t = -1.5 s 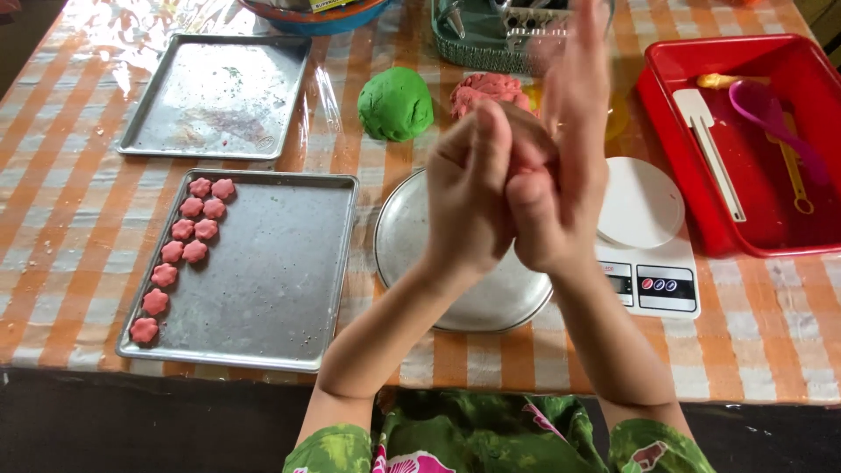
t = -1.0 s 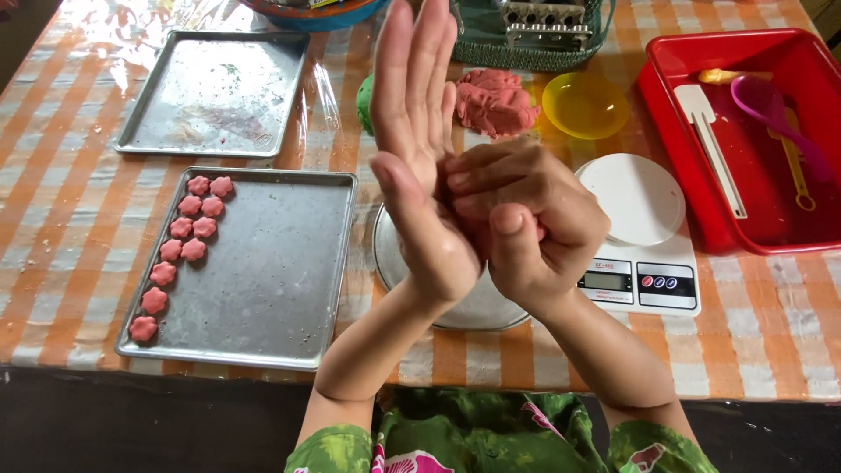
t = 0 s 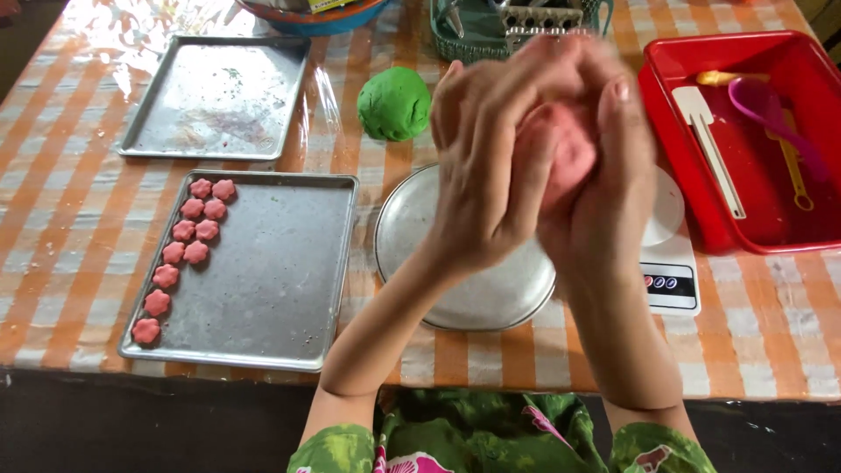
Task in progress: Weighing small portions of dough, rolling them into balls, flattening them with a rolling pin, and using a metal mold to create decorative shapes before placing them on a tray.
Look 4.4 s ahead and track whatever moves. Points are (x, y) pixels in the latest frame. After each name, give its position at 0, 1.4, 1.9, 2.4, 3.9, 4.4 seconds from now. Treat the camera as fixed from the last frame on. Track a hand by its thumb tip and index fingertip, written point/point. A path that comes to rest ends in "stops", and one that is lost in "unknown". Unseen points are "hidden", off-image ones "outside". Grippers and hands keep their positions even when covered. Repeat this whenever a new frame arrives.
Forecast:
small pink dough portion: (557, 155) (507, 188) hidden hidden hidden (458, 244)
left hand: (546, 136)/(565, 77) (471, 145)/(434, 49) (461, 301)/(421, 245) (467, 301)/(421, 246) stops
right hand: (639, 94)/(618, 35) (476, 162)/(454, 153) (409, 247)/(420, 211) (389, 216)/(391, 176) (400, 212)/(407, 190) (439, 233)/(426, 212)

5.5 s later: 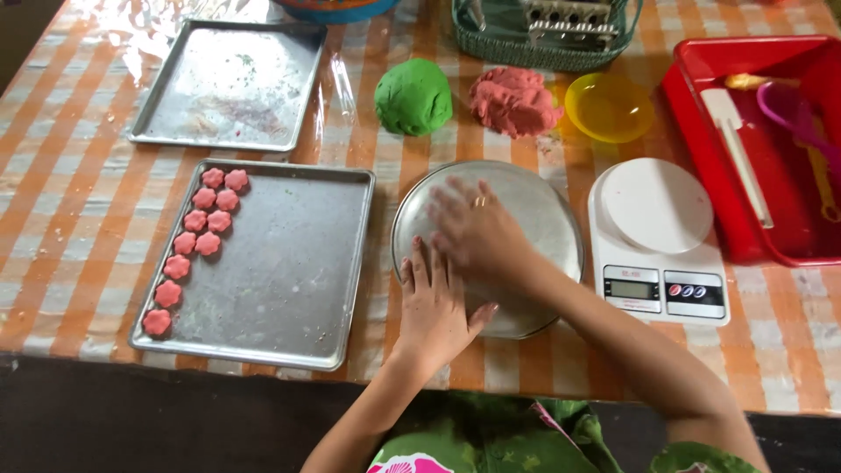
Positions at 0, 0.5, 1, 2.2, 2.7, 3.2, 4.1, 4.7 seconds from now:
small pink dough portion: hidden hidden (488, 228) hidden hidden (508, 237) stops
steel rolling pin: hidden hidden hidden hidden hidden hidden (813, 102) (497, 243)
left hand: (494, 304)/(451, 248) (494, 304)/(451, 247) (495, 303)/(453, 245) (495, 306)/(452, 246) (494, 303)/(452, 244) (497, 304)/(452, 247) (479, 305)/(448, 239) (430, 249)/(437, 222)
right hand: (442, 233)/(437, 216) (428, 237)/(422, 202) (433, 187)/(424, 176) (467, 277)/(454, 234) (446, 232)/(437, 205) (744, 165)/(737, 169) (823, 186)/(811, 184) (570, 255)/(573, 241)

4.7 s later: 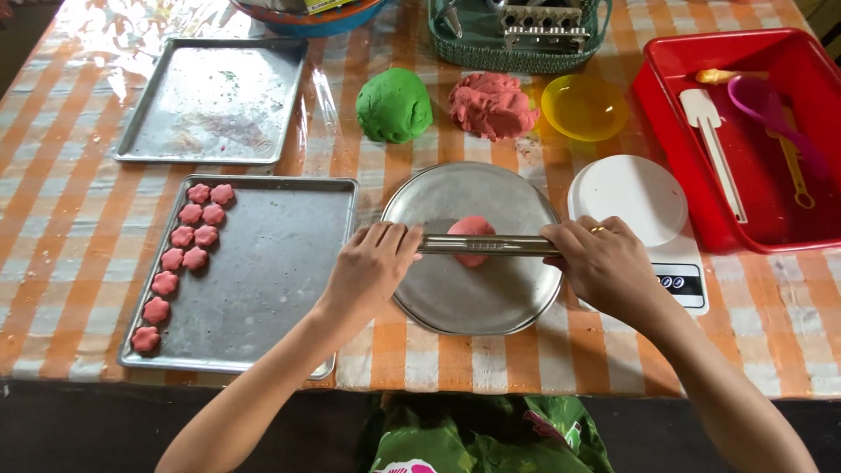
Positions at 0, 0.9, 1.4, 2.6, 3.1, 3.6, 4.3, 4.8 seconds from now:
steel rolling pin: (481, 244) (479, 250) (476, 228) (482, 219) (474, 183) (479, 203) (479, 222) (482, 237)
left hand: (415, 253)/(421, 227) (432, 287)/(432, 235) (438, 244)/(430, 212) (449, 263)/(433, 207) (443, 162)/(441, 134) (443, 188)/(447, 155) (456, 299)/(439, 215) (449, 301)/(435, 236)
right hand: (552, 254)/(554, 240) (530, 257)/(531, 230) (519, 236)/(528, 217) (504, 234)/(522, 206) (488, 159)/(501, 133) (493, 192)/(505, 164) (490, 292)/(508, 211) (497, 293)/(509, 233)

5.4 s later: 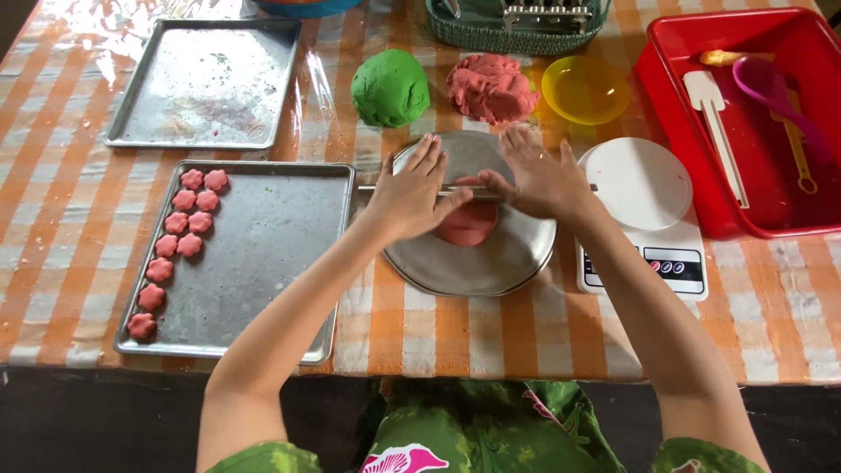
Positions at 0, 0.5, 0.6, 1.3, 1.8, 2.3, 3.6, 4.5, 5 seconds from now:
steel rolling pin: (477, 191) (476, 178) (475, 190) (478, 230) (476, 233) (475, 203) (472, 178) (476, 225) (475, 216)
left hand: (470, 194)/(447, 159) (463, 157)/(449, 131) (466, 181)/(451, 146) (454, 305)/(443, 229) (454, 301)/(445, 231) (461, 242)/(441, 185) (449, 163)/(437, 137) (453, 288)/(437, 217) (461, 267)/(439, 202)
right hand: (480, 171)/(501, 136) (483, 146)/(501, 105) (484, 166)/(497, 125) (492, 275)/(505, 213) (493, 279)/(504, 219) (483, 205)/(498, 164) (480, 150)/(495, 112) (493, 256)/(497, 204) (484, 242)/(495, 193)

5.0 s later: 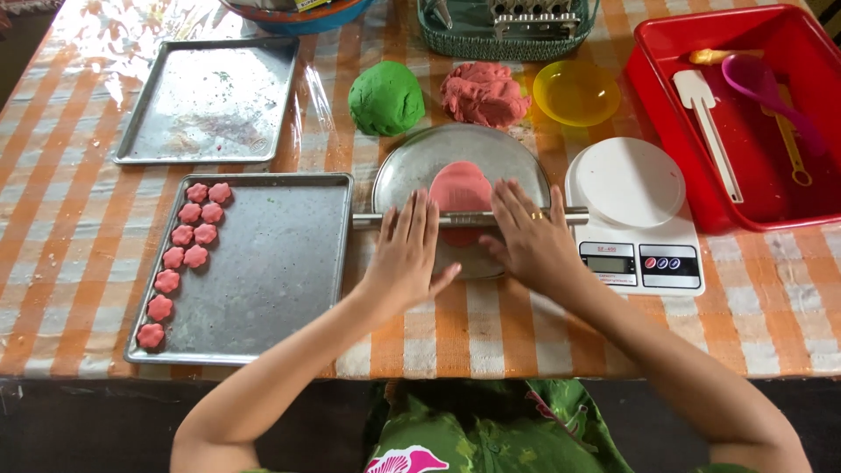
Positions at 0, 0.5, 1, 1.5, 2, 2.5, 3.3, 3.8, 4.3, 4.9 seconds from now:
steel rolling pin: (470, 218) (468, 186) (466, 166) (467, 167) (465, 188) (467, 207) (470, 230) (468, 196) (465, 167) (467, 166)
left hand: (458, 268)/(435, 205) (465, 182)/(437, 154) (455, 119)/(442, 82) (451, 128)/(443, 98) (451, 189)/(435, 154) (445, 247)/(436, 196) (446, 298)/(438, 234) (460, 217)/(437, 172) (452, 135)/(443, 111) (448, 137)/(443, 117)
right hand: (481, 243)/(490, 195) (472, 167)/(482, 124) (475, 102)/(493, 56) (475, 115)/(494, 76) (477, 175)/(486, 141) (486, 231)/(493, 182) (487, 284)/(494, 230) (475, 192)/(490, 152) (471, 116)/(492, 68) (476, 118)/(494, 80)

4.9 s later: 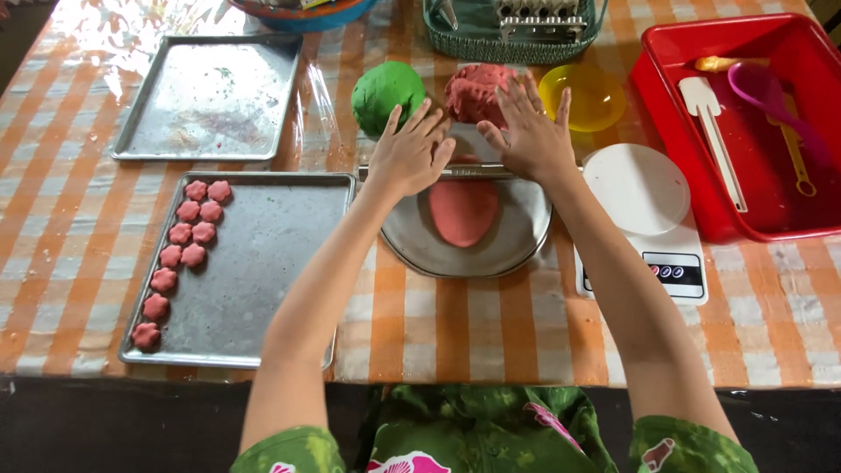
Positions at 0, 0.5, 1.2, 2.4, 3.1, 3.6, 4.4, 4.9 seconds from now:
steel rolling pin: (470, 171) (470, 201) (471, 225) (471, 230) (464, 182) (467, 174) (467, 223) (469, 240)
left hand: (452, 141)/(447, 121) (456, 214)/(446, 163) (445, 295)/(442, 220) (460, 288)/(440, 218) (452, 146)/(445, 107) (445, 115)/(438, 74) (443, 255)/(435, 207) (450, 295)/(437, 241)
right hand: (481, 122)/(499, 84) (481, 184)/(499, 142) (486, 284)/(504, 205) (479, 247)/(497, 193) (468, 139)/(482, 90) (477, 106)/(490, 59) (485, 241)/(494, 194) (489, 281)/(495, 232)

